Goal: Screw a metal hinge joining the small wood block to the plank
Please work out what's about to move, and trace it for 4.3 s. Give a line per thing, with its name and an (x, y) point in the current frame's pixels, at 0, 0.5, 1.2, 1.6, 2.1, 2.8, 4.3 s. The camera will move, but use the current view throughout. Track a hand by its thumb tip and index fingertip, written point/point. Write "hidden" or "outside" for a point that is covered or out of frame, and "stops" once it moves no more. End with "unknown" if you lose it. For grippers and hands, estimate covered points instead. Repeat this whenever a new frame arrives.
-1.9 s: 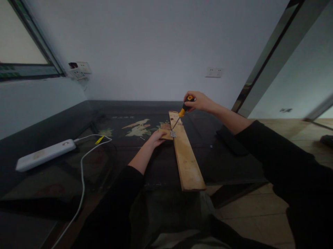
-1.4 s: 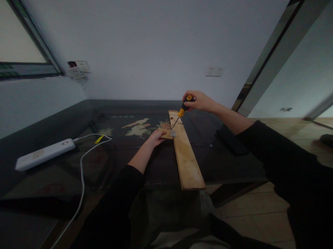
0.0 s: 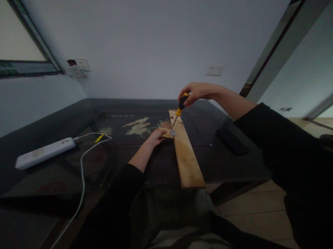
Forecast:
right hand: (178, 107)/(178, 103) (174, 99)/(177, 99) (174, 104)/(177, 101) (174, 102)/(178, 100) (175, 100)/(180, 101) (175, 102)/(180, 101) (174, 99)/(179, 97)

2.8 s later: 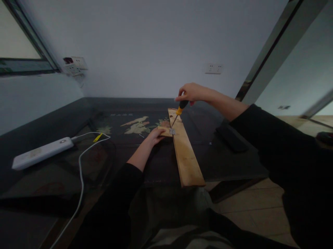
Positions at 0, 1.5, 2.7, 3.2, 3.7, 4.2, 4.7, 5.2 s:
yellow and black screwdriver: (180, 110) (177, 111) (172, 111) stops
right hand: (173, 101)/(179, 100) (173, 98)/(178, 96) (165, 100)/(169, 99) (166, 100)/(168, 100) (169, 107)/(166, 101) (169, 108)/(166, 102) (167, 105)/(164, 101) (164, 103)/(163, 101)

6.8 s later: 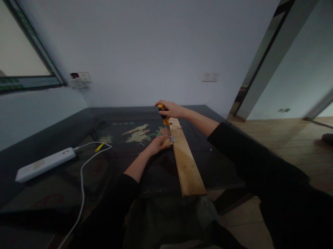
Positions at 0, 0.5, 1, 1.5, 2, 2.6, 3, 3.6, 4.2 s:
yellow and black screwdriver: (165, 120) (166, 120) (166, 121) (168, 119) (183, 112) (194, 124) (193, 126) stops
small metal screw: (142, 145) (142, 145) (142, 145) (142, 145) (142, 145) (142, 145) (142, 145) (144, 144) (153, 138)
left hand: (170, 147)/(170, 138) (170, 147)/(170, 138) (170, 147)/(170, 138) (169, 147)/(170, 138) (170, 147)/(170, 137) (158, 137)/(159, 136) (139, 143)/(140, 141) (142, 143)/(140, 143) (155, 136)/(153, 134)
right hand: (159, 113)/(155, 108) (159, 113)/(155, 109) (159, 114)/(156, 109) (163, 111)/(160, 106) (184, 101)/(185, 95) (205, 117)/(206, 119) (203, 119)/(205, 123) stops

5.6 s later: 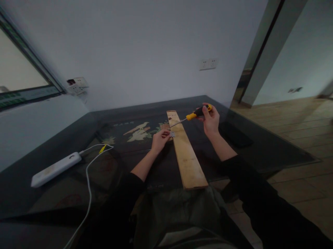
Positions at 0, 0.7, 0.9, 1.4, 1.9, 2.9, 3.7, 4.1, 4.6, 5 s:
yellow and black screwdriver: (192, 116) (185, 118) (184, 118) (172, 115) (164, 116) (160, 117) stops
left hand: (170, 136)/(170, 134) (172, 135)/(170, 134) (172, 135)/(170, 134) (171, 135)/(169, 134) (170, 136)/(169, 134) (165, 119)/(159, 118) (164, 118)/(161, 116) (164, 118)/(161, 116) (163, 117)/(157, 111) (163, 116)/(158, 109)
right hand: (204, 107)/(204, 105) (193, 106)/(194, 103) (191, 106)/(192, 102) (170, 106)/(170, 99) (156, 109)/(153, 103) (151, 115)/(149, 108) (171, 139)/(172, 133) (170, 137)/(170, 136) (168, 141)/(168, 135) (169, 143)/(168, 135)

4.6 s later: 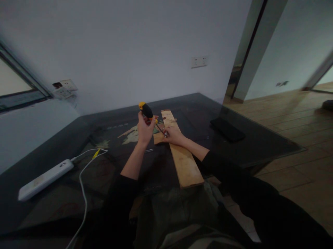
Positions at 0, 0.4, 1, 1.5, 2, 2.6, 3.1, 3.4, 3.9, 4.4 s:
left hand: (155, 117)/(150, 111) (156, 116)/(150, 110) (157, 113)/(151, 109) (155, 115)/(146, 103) (154, 106)/(151, 109) (150, 115)/(148, 113) (149, 118)/(147, 113) (147, 119)/(150, 114) (152, 118)/(145, 116) (148, 121)/(147, 118)

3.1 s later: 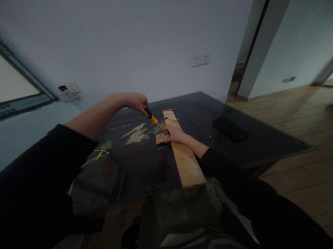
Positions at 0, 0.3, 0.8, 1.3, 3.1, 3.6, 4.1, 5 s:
left hand: (150, 118)/(149, 113) (148, 120)/(152, 115) (153, 118)/(146, 116) (149, 122)/(149, 119) (149, 121)/(145, 118) (152, 118)/(150, 115) (157, 119)/(158, 114) (156, 115)/(154, 112)

